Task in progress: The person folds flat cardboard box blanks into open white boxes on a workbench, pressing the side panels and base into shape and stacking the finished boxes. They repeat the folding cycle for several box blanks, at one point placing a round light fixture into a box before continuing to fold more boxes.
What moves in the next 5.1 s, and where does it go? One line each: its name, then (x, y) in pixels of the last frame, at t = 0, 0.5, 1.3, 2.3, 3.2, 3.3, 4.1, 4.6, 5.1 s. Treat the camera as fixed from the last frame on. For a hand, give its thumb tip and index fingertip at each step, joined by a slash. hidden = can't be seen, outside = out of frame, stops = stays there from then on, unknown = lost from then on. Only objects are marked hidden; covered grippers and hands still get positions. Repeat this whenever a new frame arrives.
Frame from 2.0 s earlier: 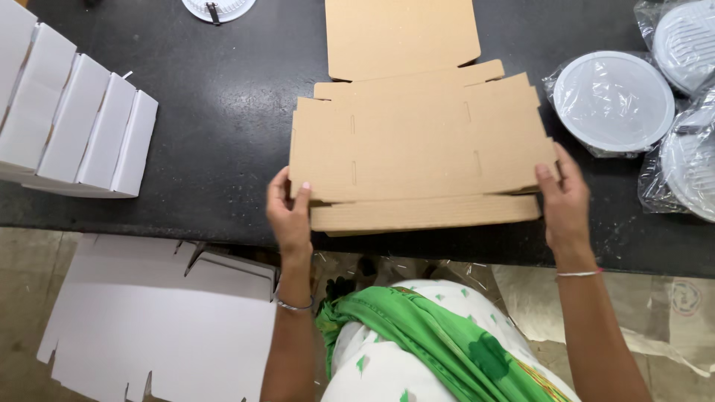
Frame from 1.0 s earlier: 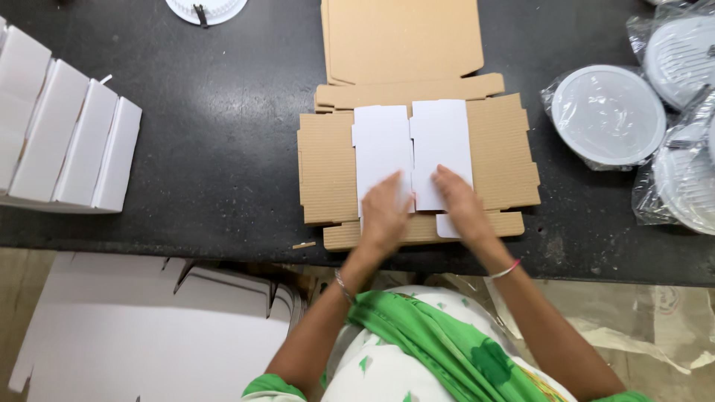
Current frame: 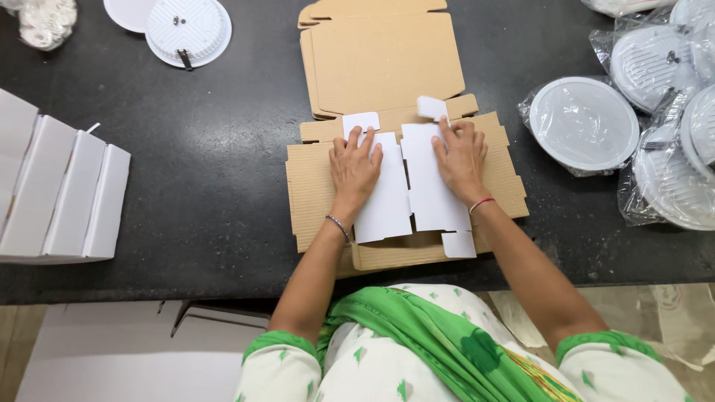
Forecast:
white and brown cardboard box: (406, 173) (397, 179) (406, 176) (409, 175) (411, 172) (412, 173) (417, 176) (439, 149) (439, 149)
left hand: (379, 147)/(371, 130) (366, 113)/(362, 127) (283, 270)/(294, 267) (311, 195)/(312, 173) (329, 122)/(335, 124) (338, 129)/(334, 125) (361, 154)/(332, 128) (415, 224)/(396, 200) (426, 211)/(413, 199)
right hand: (435, 143)/(442, 124) (422, 126)/(429, 127) (569, 233)/(539, 238) (447, 231)/(433, 228) (441, 235)/(417, 225) (434, 240)/(400, 224) (407, 246)/(415, 234) (452, 220)/(441, 201) (442, 216)/(442, 204)

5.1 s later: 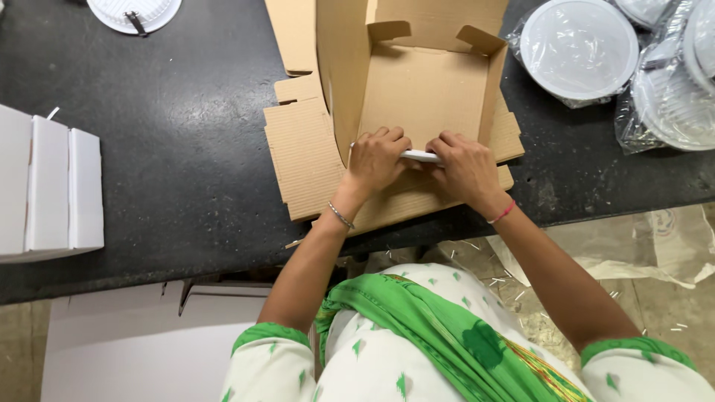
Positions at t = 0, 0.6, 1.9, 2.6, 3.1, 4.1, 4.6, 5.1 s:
white and brown cardboard box: (425, 95) (408, 120) (394, 96) (391, 101) (393, 105) (387, 127) (393, 124) (393, 124)
round white light fixture in plastic bag: (578, 49) (578, 49) (578, 49) (578, 49) (578, 49) (596, 51) (527, 88) (396, 126)
left hand: (418, 163)/(402, 152) (339, 129)/(346, 106) (403, 167)/(400, 163) (420, 164)/(402, 153) (426, 150)/(403, 157) (438, 181)/(443, 157) (427, 160)/(426, 145) (318, 133)/(302, 120)
right hand: (434, 167)/(433, 154) (414, 186)/(412, 175) (474, 136)/(456, 131) (431, 159)/(427, 136) (423, 153)/(440, 139) (523, 71)/(547, 35) (597, 53)/(582, 42) (445, 105)/(443, 98)

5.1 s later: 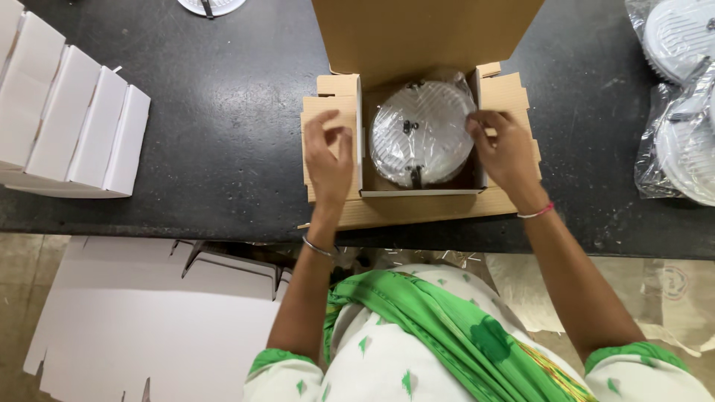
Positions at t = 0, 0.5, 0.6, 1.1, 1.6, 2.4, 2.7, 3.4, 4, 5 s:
white and brown cardboard box: (420, 132) (420, 127) (419, 128) (429, 134) (421, 135) (423, 39) (426, 35) (423, 37) (422, 43) (419, 46)
left hand: (348, 127)/(336, 112) (345, 1)/outside (351, 9)/outside (350, 138)/(359, 138) (369, 205)/(367, 166) (352, 12)/outside outside outside (358, 63)/(346, 5) (324, 79)/(343, 1)
right hand: (472, 123)/(471, 116) outside (519, 7)/(526, 5) (507, 138)/(492, 123) (477, 206)/(476, 156) (522, 7)/outside outside outside (472, 54)/(504, 34) (482, 61)/(483, 63)

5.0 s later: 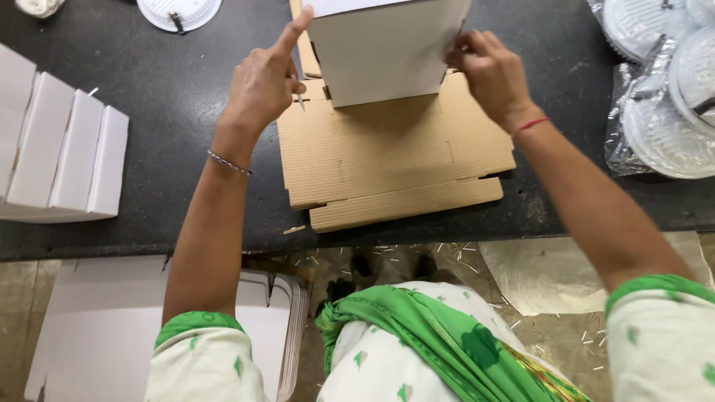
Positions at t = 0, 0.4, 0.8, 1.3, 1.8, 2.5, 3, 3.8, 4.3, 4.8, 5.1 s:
white and brown cardboard box: (385, 47) (389, 51) (388, 44) (389, 56) (390, 58) (388, 110) (351, 123) outside outside hidden hidden
left hand: (298, 86)/(307, 8) (304, 122)/(310, 17) (306, 120)/(307, 16) (367, 262)/(391, 212) (329, 97)/(326, 92) (380, 183)/(380, 161) (317, 171)/(310, 163) outside outside (147, 166)/(85, 158) (304, 191)/(276, 180)
right hand: (449, 56)/(450, 58) (462, 100)/(470, 96) (481, 170)/(472, 176) (428, 75)/outside (433, 77)/outside (440, 141)/(444, 93) (474, 140)/(469, 136) (435, 170)/(429, 161) (443, 187)/(437, 179) (494, 161)/(509, 145) (491, 162)/(523, 141)

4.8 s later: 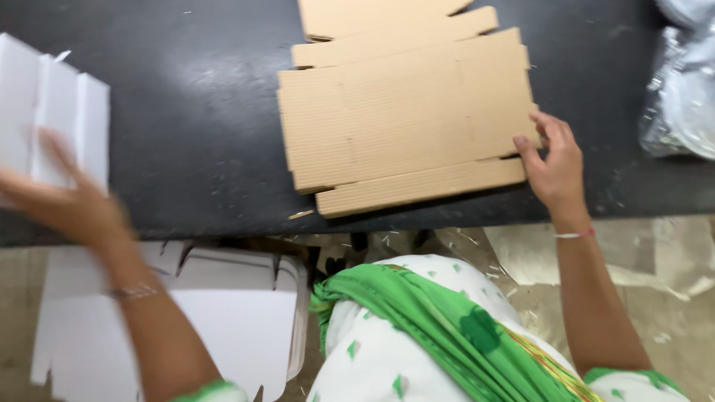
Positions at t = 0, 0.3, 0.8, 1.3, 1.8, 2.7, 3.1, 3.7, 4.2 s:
white and brown cardboard box: (404, 112) (404, 112) (419, 100) (417, 108) (412, 111) (409, 120) stops
left hand: (135, 146)/(62, 137) (310, 170)/(278, 157) (307, 173)/(302, 162) (392, 178)/(376, 141) (365, 108)/(352, 101) (380, 84)/(367, 60) (363, 41)/(359, 53) (276, 95)/(286, 91) (401, 224)/(390, 192)
right hand: (516, 138)/(533, 119) (510, 138)/(545, 115) (555, 123)/(546, 115) (448, 160)/(466, 122) (479, 81)/(462, 86) (432, 78)/(449, 49) (432, 43)/(438, 48) (561, 45)/(516, 58) (456, 216)/(459, 201)

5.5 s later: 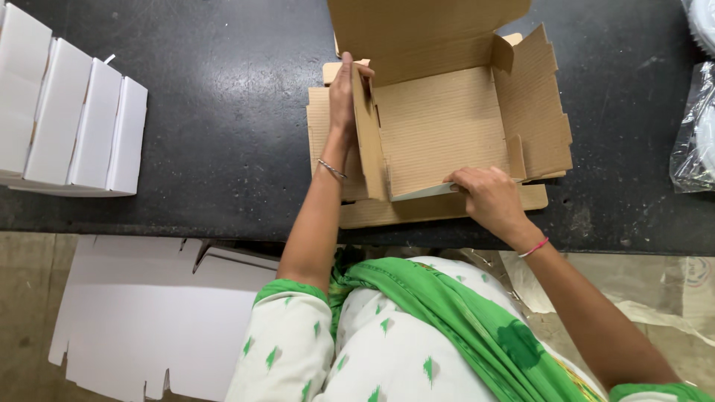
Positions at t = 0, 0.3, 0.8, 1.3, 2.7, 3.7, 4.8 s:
white and brown cardboard box: (441, 128) (446, 125) (454, 126) (456, 114) (453, 102) (454, 88) (451, 85)
left hand: (345, 52)/(372, 72) (376, 69)/(362, 68) (402, 92)/(365, 75) (390, 103)/(352, 88) (423, 160)/(436, 129) (453, 164)/(444, 162) (474, 147)/(445, 148)
right hand: (461, 187)/(451, 183) (455, 196)/(433, 184) (446, 203)/(438, 195) (420, 182)/(426, 156) (588, 135)/(559, 108) (529, 148)/(509, 142) (471, 151)/(486, 136)

